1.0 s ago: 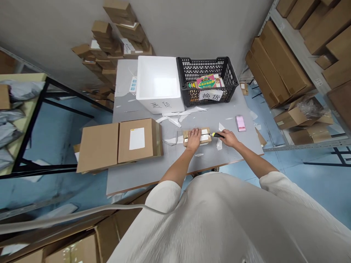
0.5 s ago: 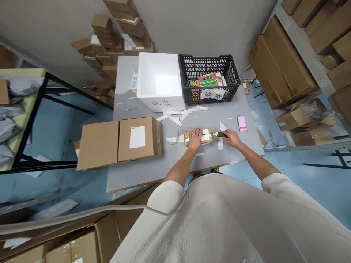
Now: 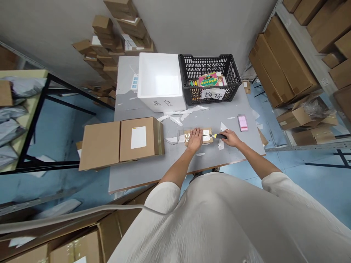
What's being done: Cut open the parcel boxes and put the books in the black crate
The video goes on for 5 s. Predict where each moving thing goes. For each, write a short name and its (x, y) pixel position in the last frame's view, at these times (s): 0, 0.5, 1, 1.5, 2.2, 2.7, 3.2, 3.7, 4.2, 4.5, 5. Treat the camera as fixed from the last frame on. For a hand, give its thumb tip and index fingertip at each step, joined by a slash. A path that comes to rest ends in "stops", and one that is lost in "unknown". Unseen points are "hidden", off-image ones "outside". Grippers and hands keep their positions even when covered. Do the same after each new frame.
black and yellow utility knife: (220, 136) (220, 135) (220, 135) (224, 128) (217, 132) (216, 132) (216, 131) (216, 135) (219, 131) (220, 129) (218, 125)
left hand: (201, 137)/(203, 130) (201, 135)/(203, 129) (200, 138)/(203, 129) (200, 138)/(203, 130) (197, 144)/(190, 132) (195, 144)/(191, 134) (194, 141)/(188, 133) (194, 145)/(189, 136) (194, 143)/(189, 137) (191, 139)/(189, 135) (195, 146)/(198, 136)
right hand: (222, 139)/(219, 134) (222, 138)/(218, 133) (222, 137)/(219, 132) (226, 132)/(223, 127) (217, 136)/(216, 131) (214, 136)/(215, 132) (216, 135)/(216, 133) (215, 138)/(216, 136) (217, 135)/(220, 134) (216, 129)/(219, 129) (217, 127)/(217, 129)

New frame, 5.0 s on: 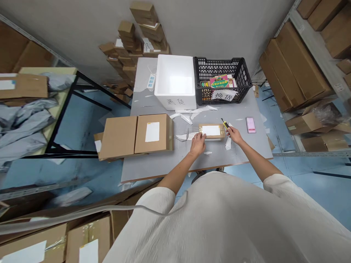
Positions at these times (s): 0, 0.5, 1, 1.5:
black and yellow utility knife: (227, 125) (213, 129) (210, 130) (210, 130)
right hand: (226, 127)/(225, 129) (214, 131)/(212, 130) (211, 131)/(210, 131) (211, 132)/(210, 131)

